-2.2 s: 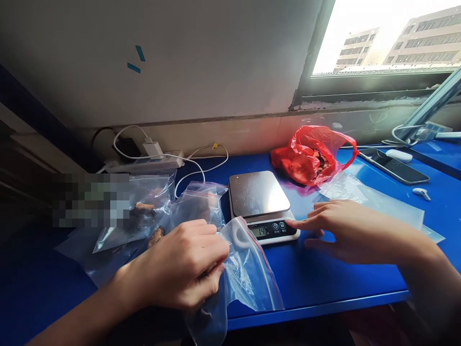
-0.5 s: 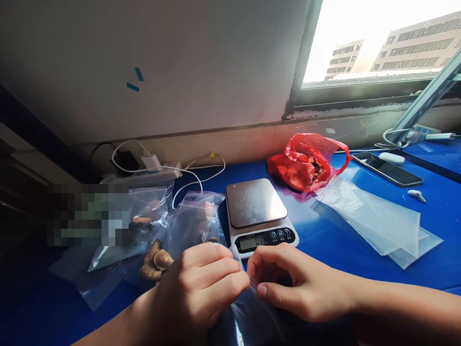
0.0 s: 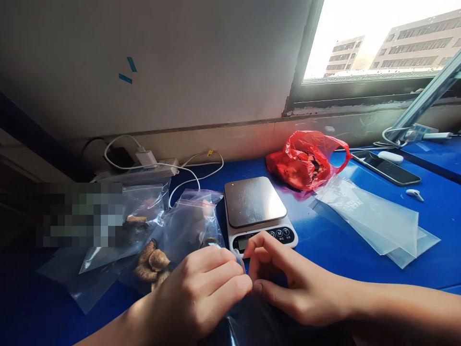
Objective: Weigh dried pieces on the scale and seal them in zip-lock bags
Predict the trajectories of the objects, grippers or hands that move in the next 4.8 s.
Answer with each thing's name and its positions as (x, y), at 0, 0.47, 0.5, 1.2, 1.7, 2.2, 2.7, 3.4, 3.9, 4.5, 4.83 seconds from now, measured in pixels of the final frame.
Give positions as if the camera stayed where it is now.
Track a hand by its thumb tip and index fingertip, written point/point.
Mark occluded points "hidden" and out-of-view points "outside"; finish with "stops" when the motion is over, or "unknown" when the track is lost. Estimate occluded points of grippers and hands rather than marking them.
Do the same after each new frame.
clear zip-lock bag with red seal line: (241, 317) (242, 326) (243, 325) (240, 311) (233, 303) (228, 274) (237, 284) (236, 282) (234, 286) (229, 293) (231, 293)
bunch of dark dried pieces: hidden hidden hidden hidden hidden hidden hidden (206, 308) (206, 312) (200, 312) (202, 316)
left hand: (240, 286)/(245, 298) (247, 285)/(245, 300) (246, 285)/(245, 300) (235, 285)/(247, 292) (234, 280)/(246, 254) (227, 270)/(234, 227) (231, 275)/(238, 229) (225, 267)/(234, 230) (226, 269)/(235, 239) (227, 271)/(238, 254) (218, 290)/(239, 250)
right hand: (257, 297)/(249, 271) (263, 305)/(266, 289) (264, 301)/(268, 287) (249, 308)/(234, 269) (263, 329)/(232, 257) (265, 279)/(241, 230) (278, 281)/(244, 236) (271, 266)/(245, 228) (272, 268)/(242, 241) (271, 285)/(235, 246) (276, 291)/(238, 241)

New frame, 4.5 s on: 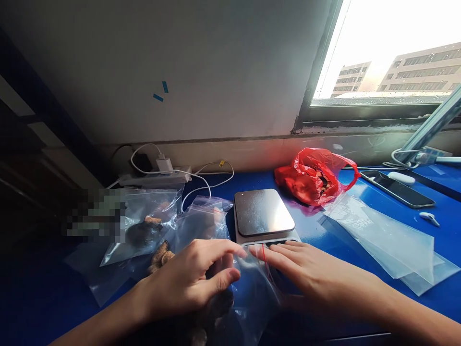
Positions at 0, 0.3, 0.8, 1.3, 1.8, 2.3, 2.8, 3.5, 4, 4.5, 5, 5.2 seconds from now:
clear zip-lock bag with red seal line: (238, 298) (241, 297) (250, 321) (271, 199) (327, 153) (394, 170) (361, 166) (323, 162) (339, 148) (384, 138) (294, 195) (280, 218)
bunch of dark dried pieces: (210, 312) (212, 316) (247, 269) (275, 230) (330, 183) (407, 188) (366, 184) (323, 180) hidden hidden hidden hidden
left hand: (238, 274)/(247, 260) (229, 293)/(250, 256) (254, 289)/(269, 290) (257, 170)/(245, 178) (293, 125)/(285, 140) (326, 185)/(323, 174) (309, 157)/(304, 155) (300, 178)/(294, 153) (220, 213)/(223, 200) (222, 222)/(227, 214) (238, 242)/(234, 207) (236, 230)/(240, 228)
right hand: (279, 296)/(245, 252) (284, 303)/(248, 246) outside/(244, 276) (333, 196)/(307, 185) (338, 173)/(325, 171) (389, 184)/(398, 181) unknown

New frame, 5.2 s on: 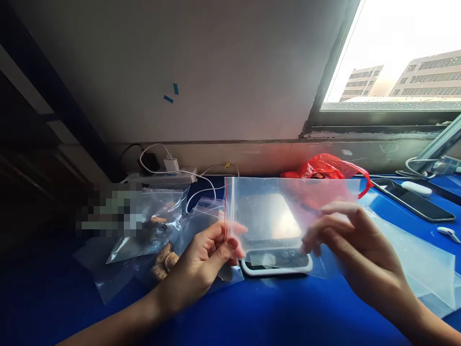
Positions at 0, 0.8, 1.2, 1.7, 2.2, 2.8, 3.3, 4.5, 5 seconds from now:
clear zip-lock bag with red seal line: (288, 226) (269, 300) (267, 302) (264, 315) (262, 324) (251, 321) (254, 309) (258, 303) (265, 323)
left hand: (242, 236)/(246, 233) (247, 259)/(239, 276) (240, 259)/(237, 276) (255, 276)/(262, 277) (255, 284)/(253, 299) (238, 266)/(236, 281) (233, 254)/(233, 265) (232, 251)/(233, 261) (236, 251)/(237, 259)
right hand: (327, 230)/(325, 218) (292, 255)/(301, 272) (290, 253)/(299, 271) (276, 277)/(277, 289) (274, 291)/(279, 308) (282, 284)/(284, 299) (291, 271)/(294, 287) unknown

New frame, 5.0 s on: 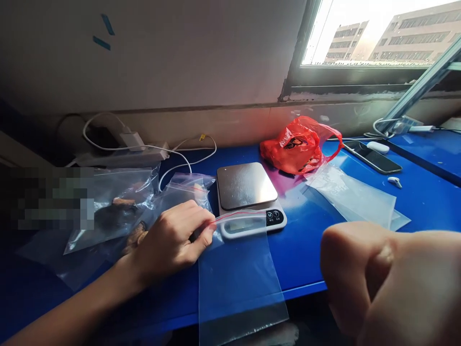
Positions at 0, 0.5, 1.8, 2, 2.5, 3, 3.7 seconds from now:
clear zip-lock bag with red seal line: (240, 279) (236, 278) (242, 290) (244, 290) (238, 285) (236, 278) (233, 296)
left hand: (210, 223)/(212, 230) (210, 226)/(211, 234) (212, 233)/(213, 239) (212, 234)/(213, 240) (210, 234)/(211, 242) (208, 232)/(212, 241) (224, 237)/(225, 244)

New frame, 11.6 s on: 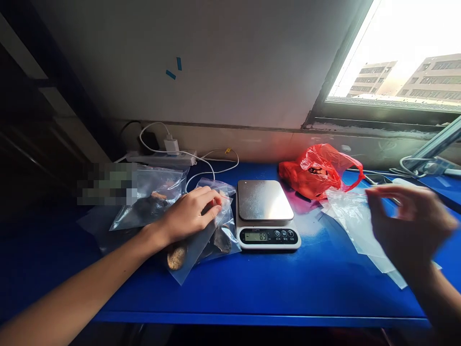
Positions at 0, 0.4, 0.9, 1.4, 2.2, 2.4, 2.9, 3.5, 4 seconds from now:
zip-lock bag of tan dried mushrooms: (184, 245) (184, 245) (184, 245) (184, 245) (184, 245) (184, 245) (184, 245) (185, 240) (223, 247)
left hand: (220, 206)/(222, 208) (220, 202)/(223, 187) (217, 197)/(219, 194) (218, 199)/(219, 195) (217, 196)/(221, 192) (217, 196)/(218, 191) (216, 195)/(214, 196) (213, 195)/(215, 197) (252, 244)/(257, 250)

